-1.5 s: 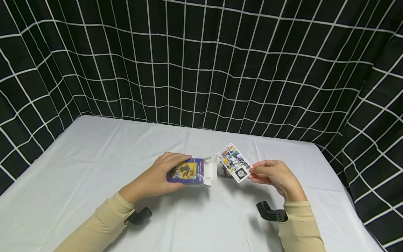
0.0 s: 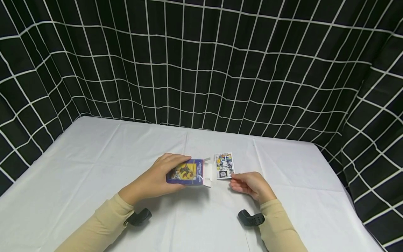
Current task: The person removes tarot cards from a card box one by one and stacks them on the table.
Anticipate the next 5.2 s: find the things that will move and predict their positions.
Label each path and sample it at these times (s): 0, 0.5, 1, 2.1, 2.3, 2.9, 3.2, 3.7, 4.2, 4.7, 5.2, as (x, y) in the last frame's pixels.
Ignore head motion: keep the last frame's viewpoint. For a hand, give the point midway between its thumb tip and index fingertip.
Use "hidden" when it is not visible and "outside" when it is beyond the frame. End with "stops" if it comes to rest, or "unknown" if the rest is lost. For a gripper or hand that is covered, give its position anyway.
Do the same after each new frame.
purple tarot card box: (186, 172) (187, 172) (186, 173) (187, 173) (187, 173) (188, 174) (189, 175) (190, 176) (191, 179) (190, 177) (189, 176)
left hand: (198, 167) (198, 167) (198, 168) (198, 168) (199, 168) (199, 169) (201, 170) (201, 172) (203, 173) (202, 172) (201, 171)
right hand: (236, 172) (236, 174) (237, 176) (239, 164) (236, 163) (226, 167) (223, 168) (218, 169) (219, 170) (225, 166) (232, 165)

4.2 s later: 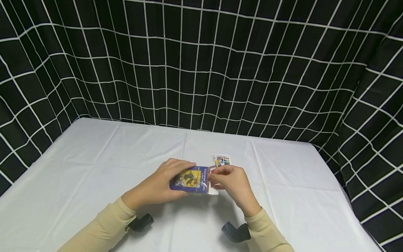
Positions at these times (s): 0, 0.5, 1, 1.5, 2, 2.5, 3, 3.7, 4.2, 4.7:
purple tarot card box: (190, 179) (189, 178) (188, 176) (186, 175) (184, 172) (184, 171) (184, 171) (184, 171) (185, 172) hidden
tarot card with orange devil figure: hidden (211, 179) (214, 180) (220, 179) (223, 179) (226, 173) (228, 166) (229, 162) (225, 161) (224, 160)
left hand: (202, 174) (200, 172) (199, 171) (198, 169) stops
right hand: (218, 170) (223, 166) (230, 165) (239, 166) (244, 167) (249, 165) (251, 162) (249, 161) (242, 166) (239, 166)

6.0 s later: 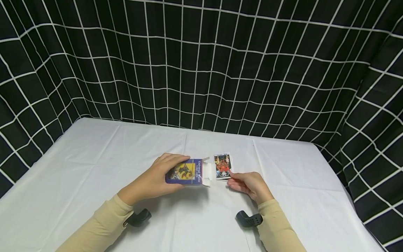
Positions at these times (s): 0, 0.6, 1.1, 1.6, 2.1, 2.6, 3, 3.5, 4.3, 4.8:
right hand: (236, 171) (237, 174) (238, 176) (236, 159) (231, 163) (230, 163) (231, 162) (240, 151) (230, 161) (226, 162)

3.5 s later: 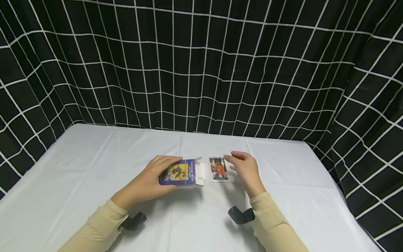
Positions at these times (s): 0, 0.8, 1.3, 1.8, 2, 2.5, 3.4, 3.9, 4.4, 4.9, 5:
purple tarot card box: (179, 172) (179, 172) (178, 171) (178, 171) (178, 171) (179, 172) (180, 174) (184, 179) (184, 180) (181, 177) (181, 177)
right hand: (234, 152) (225, 162) (221, 164) (219, 163) (219, 154) (222, 155) (213, 168) (211, 172) (212, 173) (220, 168) (221, 167)

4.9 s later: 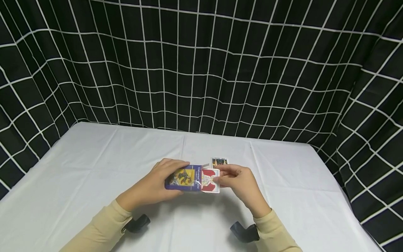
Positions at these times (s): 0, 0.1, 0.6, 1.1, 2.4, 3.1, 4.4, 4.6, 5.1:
tarot card with red-winged angel: (208, 180) (209, 179) (214, 179) (219, 179) (225, 162) (223, 165) (221, 169) stops
right hand: (223, 169) (224, 168) (233, 165) (240, 166) (242, 167) (238, 171) (234, 176) stops

